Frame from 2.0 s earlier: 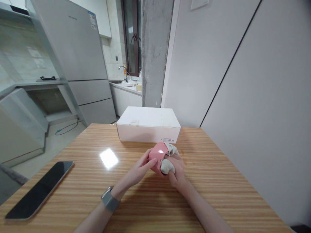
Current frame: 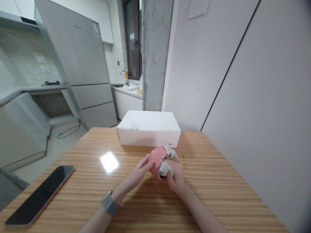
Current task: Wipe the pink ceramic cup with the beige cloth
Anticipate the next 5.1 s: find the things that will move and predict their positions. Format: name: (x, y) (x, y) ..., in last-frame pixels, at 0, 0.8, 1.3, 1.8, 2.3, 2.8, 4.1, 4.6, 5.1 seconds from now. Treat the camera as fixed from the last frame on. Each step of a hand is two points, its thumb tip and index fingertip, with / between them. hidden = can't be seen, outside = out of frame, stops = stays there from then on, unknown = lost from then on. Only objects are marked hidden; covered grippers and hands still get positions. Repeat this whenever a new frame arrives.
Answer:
pink ceramic cup: (156, 161) (154, 163) (160, 161) (154, 169) (159, 163) (153, 168) (155, 171) (155, 168) (162, 164)
beige cloth: (167, 165) (164, 170) (172, 163) (163, 173) (170, 165) (163, 172) (171, 159) (167, 154) (172, 150)
left hand: (155, 160)/(159, 154) (154, 158)/(158, 153) (156, 165)/(160, 157) (153, 157)/(159, 158) (156, 162)/(159, 157) (154, 159)/(159, 161) (145, 153)/(158, 159) (148, 154)/(154, 156) (148, 154)/(157, 161)
right hand: (165, 170)/(159, 166) (163, 176)/(156, 170) (171, 168)/(163, 167) (161, 180)/(155, 175) (169, 168)/(164, 173) (162, 177)/(155, 176) (169, 154)/(162, 154) (167, 154)/(162, 150) (175, 149)/(169, 147)

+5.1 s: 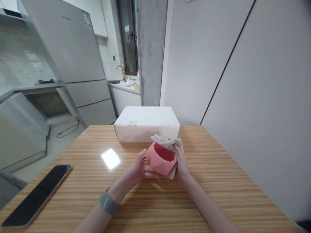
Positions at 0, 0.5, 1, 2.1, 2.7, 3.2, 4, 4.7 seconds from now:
pink ceramic cup: (160, 159) (157, 166) (159, 159) (156, 157) (157, 162) (152, 156) (155, 159) (157, 154)
beige cloth: (171, 145) (165, 147) (173, 149) (172, 150) (169, 145) (168, 151) (170, 146) (173, 148)
left hand: (146, 150)/(156, 156) (150, 155)/(155, 159) (150, 153)/(154, 147) (164, 168)/(149, 144) (160, 169)/(152, 146) (158, 163)/(145, 144) (161, 171)/(150, 145) (155, 159)/(149, 144)
right hand: (173, 144)/(167, 142) (167, 146)/(162, 145) (173, 150)/(168, 146) (172, 152)/(167, 146) (170, 145)/(162, 144) (168, 151)/(161, 146) (170, 145)/(161, 145) (172, 148)/(167, 143)

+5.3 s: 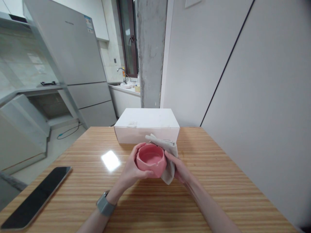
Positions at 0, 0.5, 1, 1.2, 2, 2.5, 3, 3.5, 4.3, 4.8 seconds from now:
pink ceramic cup: (151, 161) (151, 158) (159, 157) (156, 161) (158, 156) (154, 162) (150, 155) (156, 162) (152, 154) (154, 157)
beige cloth: (169, 156) (166, 158) (174, 152) (171, 151) (173, 152) (170, 150) (164, 156) (170, 149) (160, 179) (170, 159)
left hand: (155, 174)/(146, 145) (157, 166)/(145, 146) (154, 162)/(146, 144) (160, 171)/(146, 143) (154, 161)/(149, 146) (158, 172)/(150, 146) (151, 157)/(144, 144) (160, 176)/(150, 144) (158, 167)/(140, 142) (162, 171)/(145, 145)
right hand: (166, 151)/(159, 147) (168, 151)/(159, 147) (176, 148)/(168, 145) (172, 146)/(163, 145) (173, 150)/(167, 146) (169, 147)/(161, 145) (164, 157)/(164, 148) (171, 147)/(164, 146) (162, 150)/(151, 150) (170, 147)/(161, 146)

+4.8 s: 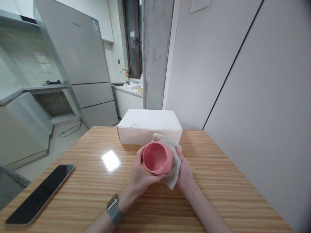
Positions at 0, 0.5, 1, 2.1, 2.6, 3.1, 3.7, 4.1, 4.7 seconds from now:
pink ceramic cup: (157, 159) (159, 160) (150, 153) (153, 156) (149, 155) (154, 159) (194, 159) stops
beige cloth: (173, 161) (166, 183) (162, 176) (160, 183) (185, 183) (223, 170) (217, 202) (223, 205) (221, 206)
left hand: (165, 174)/(148, 146) (167, 178)/(147, 147) (160, 165)/(141, 143) (160, 170)/(142, 145) (155, 163)/(142, 146) (157, 162)/(148, 150) (205, 172)/(190, 149) (209, 169)/(194, 148) (168, 186)/(170, 194)
right hand: (173, 149)/(164, 148) (164, 156)/(156, 155) (163, 155)/(153, 155) (158, 157)/(148, 158) (195, 171)/(185, 169) (224, 181)/(220, 162) (208, 230)/(196, 199) outside/(205, 205) (180, 204)/(178, 213)

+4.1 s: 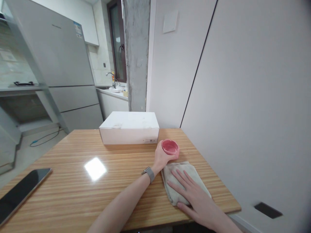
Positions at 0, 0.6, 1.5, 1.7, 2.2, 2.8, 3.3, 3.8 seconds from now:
pink ceramic cup: (171, 150) (168, 149) (168, 149) (168, 149) (168, 149) (168, 149) (173, 148) (134, 148)
left hand: (177, 157)/(168, 142) (142, 173)/(144, 179) (129, 187)/(129, 197) (129, 188)/(129, 197) (129, 187)/(129, 199) (127, 184)/(132, 186) (183, 157)/(168, 137) (139, 151)/(130, 136)
right hand: (179, 205)/(170, 183) (151, 186)/(150, 193) (137, 186)/(136, 193) (138, 187)/(137, 193) (137, 186)/(136, 194) (140, 189)/(136, 193) (142, 193)/(138, 196) (140, 187)/(137, 193)

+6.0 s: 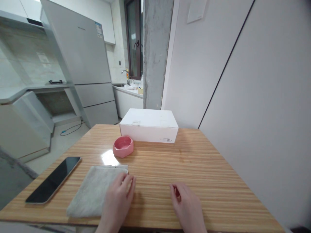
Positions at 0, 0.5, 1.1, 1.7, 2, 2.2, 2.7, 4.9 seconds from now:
pink ceramic cup: (123, 147) (123, 147) (123, 147) (123, 147) (123, 147) (123, 147) (124, 145) (153, 149)
beige cloth: (97, 190) (97, 190) (97, 190) (97, 190) (97, 190) (97, 190) (97, 190) (166, 180)
left hand: (132, 180)/(133, 181) (146, 185)/(147, 192) (146, 185)/(147, 192) (146, 185)/(146, 191) (146, 186)/(146, 192) (146, 185)/(146, 192) (131, 151)/(120, 139) (155, 191)/(159, 186)
right hand: (173, 186)/(172, 192) (164, 185)/(164, 194) (163, 186)/(164, 195) (163, 186)/(164, 195) (163, 187)/(164, 196) (163, 186)/(164, 195) (163, 186)/(164, 196) (176, 181)/(160, 180)

